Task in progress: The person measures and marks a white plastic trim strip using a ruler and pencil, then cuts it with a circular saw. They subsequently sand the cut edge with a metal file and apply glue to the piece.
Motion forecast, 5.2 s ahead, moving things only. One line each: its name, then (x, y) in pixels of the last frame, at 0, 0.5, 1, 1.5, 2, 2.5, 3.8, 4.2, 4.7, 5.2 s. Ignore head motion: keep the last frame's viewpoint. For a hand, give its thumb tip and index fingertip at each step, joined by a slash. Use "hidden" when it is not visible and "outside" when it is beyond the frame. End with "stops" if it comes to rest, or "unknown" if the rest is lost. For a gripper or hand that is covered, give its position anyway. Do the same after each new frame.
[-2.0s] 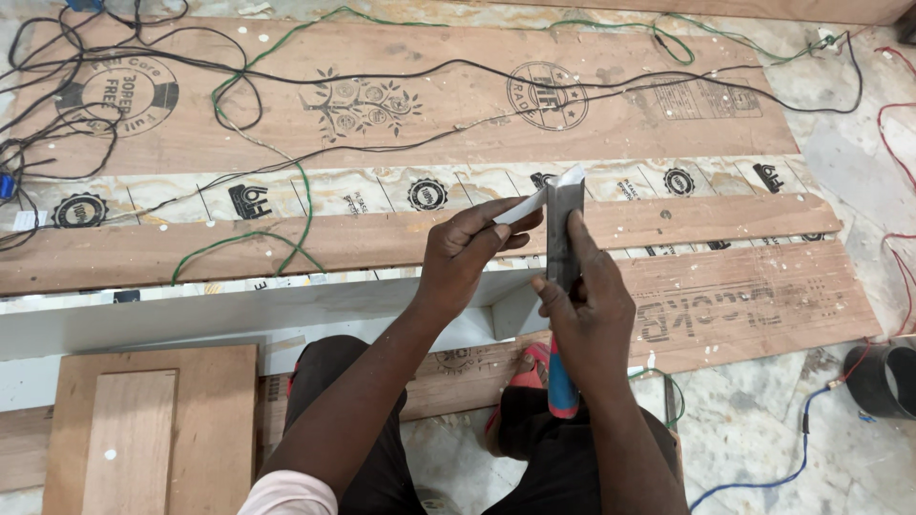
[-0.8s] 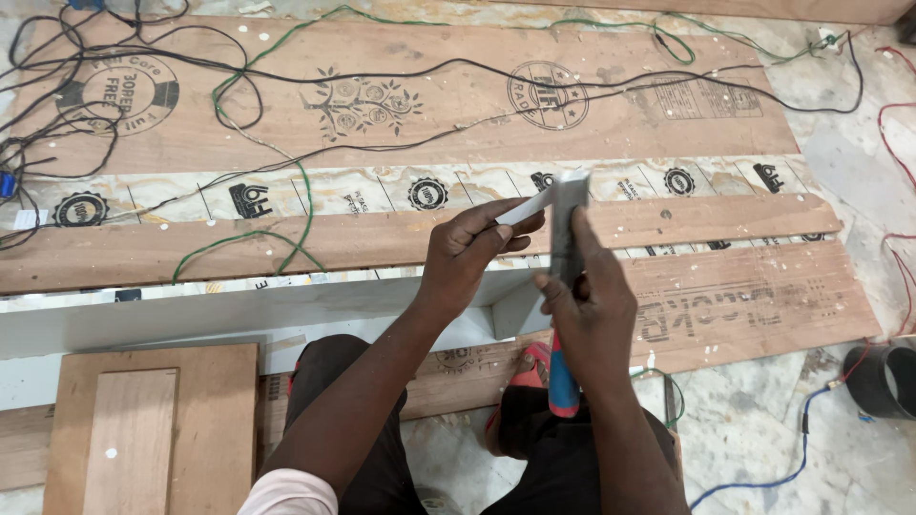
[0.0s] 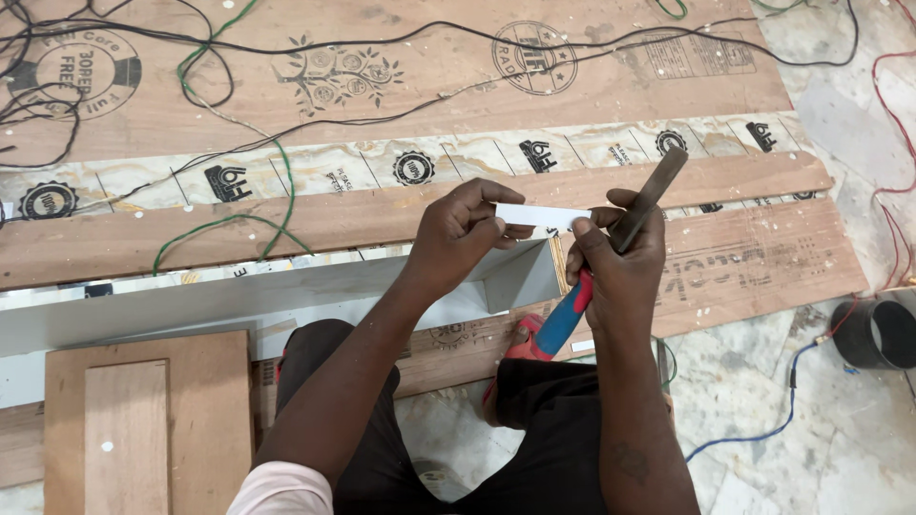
short white plastic trim strip: (542, 216) (533, 218) (529, 212) (524, 215) (514, 202) (502, 219) (614, 307) (608, 301) (610, 287) (619, 396)
chisel with blue and red handle: (608, 255) (594, 264) (598, 264) (573, 280) (563, 274) (657, 262) (507, 426) (511, 411) stops
left hand: (501, 222)/(517, 200) (492, 192)/(508, 196) (505, 199)/(516, 195) (516, 219)/(523, 183) (518, 215)/(520, 178) (510, 214)/(511, 189) (623, 295)/(625, 297) (611, 307)/(612, 309) (603, 298)/(599, 297) (602, 392)/(600, 392)
right hand: (580, 221)/(616, 196) (567, 231)/(602, 208) (585, 225)/(604, 206) (555, 242)/(574, 219) (552, 241)/(560, 207) (712, 239)/(683, 186) (488, 405)/(500, 408) (496, 394)/(508, 400) (520, 464)/(522, 477) outside

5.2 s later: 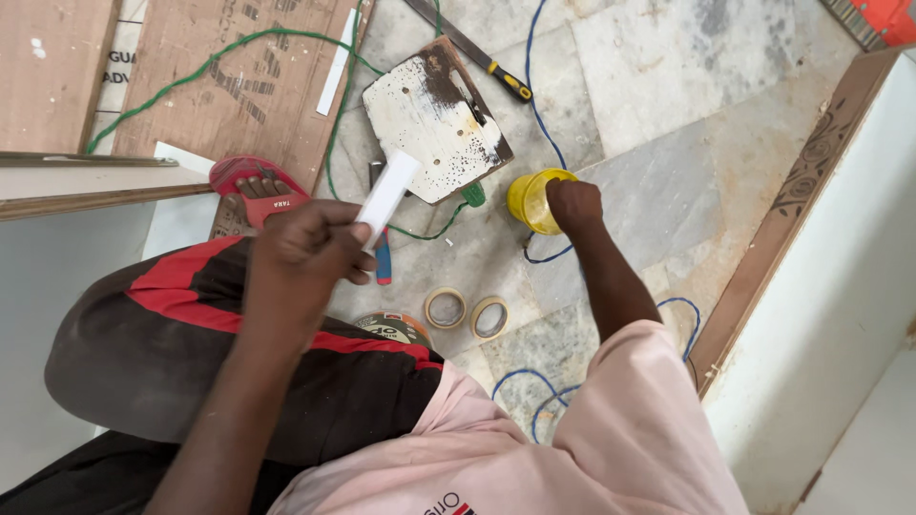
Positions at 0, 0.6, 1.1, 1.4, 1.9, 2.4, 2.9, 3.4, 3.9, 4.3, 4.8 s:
short white plastic trim strip: (385, 199) (414, 196) (390, 178) (320, 169) outside outside outside outside outside outside outside
thin glue applicator stick: (561, 182) (570, 189) (573, 241) (514, 259) outside outside outside outside outside outside outside
left hand: (359, 227)/(365, 219) (391, 224)/(395, 213) (371, 214)/(375, 195) (303, 219)/(302, 189) outside outside outside outside outside outside outside
right hand: (558, 190)/(559, 192) (586, 196)/(586, 194) (583, 220)/(576, 217) (574, 178)/(559, 178) outside (24, 65)/(9, 35) (2, 95)/outside outside outside outside outside

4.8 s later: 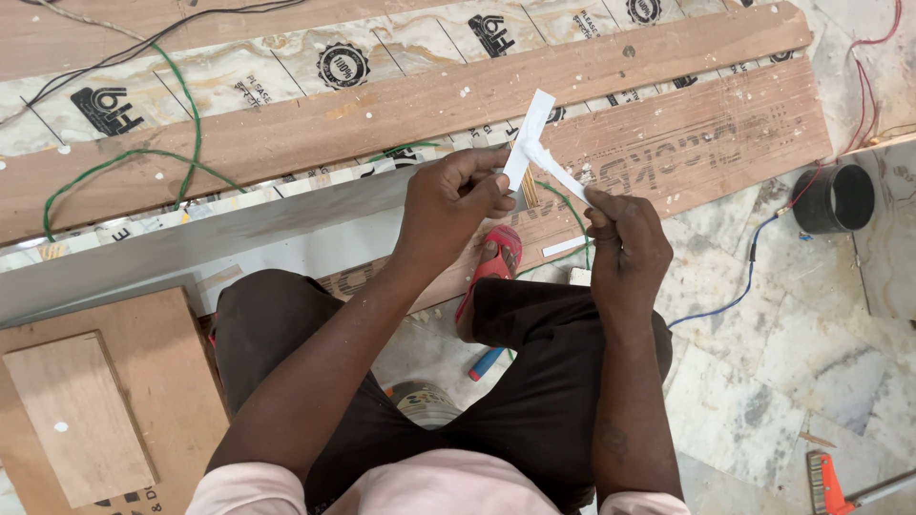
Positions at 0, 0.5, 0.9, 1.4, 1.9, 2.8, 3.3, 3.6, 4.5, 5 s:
short white plastic trim strip: (527, 140) (528, 140) (527, 138) (529, 139) (538, 140) (533, 150) (536, 159) (538, 159) (534, 157) (515, 139)
thin glue applicator stick: (558, 172) (565, 170) (555, 175) (582, 172) (565, 191) (570, 189) (585, 183) (615, 172) (620, 168) (643, 168)
right hand: (596, 207)/(594, 191) (603, 206)/(601, 188) (599, 211)/(597, 193) (618, 205)/(616, 192) (609, 210)/(593, 209) (606, 210)/(608, 205) (618, 203)/(624, 199) (650, 200)/(653, 196) (645, 199)/(649, 191) (648, 206)/(645, 198)

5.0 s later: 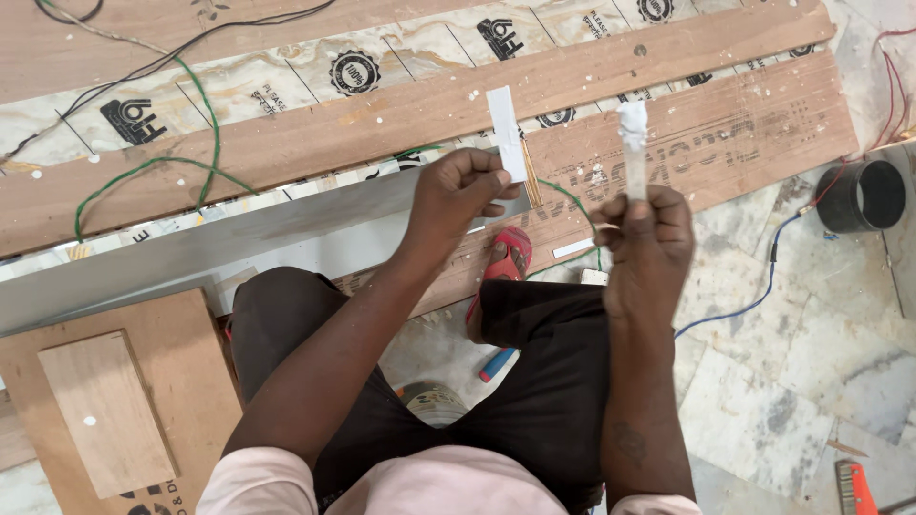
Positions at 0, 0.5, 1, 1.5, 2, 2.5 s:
short white plastic trim strip: (507, 134) (524, 160) (557, 169) (537, 183) (515, 161) (521, 176)
thin glue applicator stick: (635, 159) (578, 133) (608, 124) (576, 130) (581, 183) (567, 192)
left hand: (500, 175)/(503, 170) (529, 199)/(531, 202) (532, 197)/(535, 166) (512, 189)/(521, 151) (492, 173)/(496, 140) (505, 190)/(515, 157)
right hand: (642, 197)/(640, 189) (574, 182)/(581, 174) (602, 175)/(610, 173) (583, 178)/(590, 173) (624, 201)/(624, 196) (619, 205)/(619, 202)

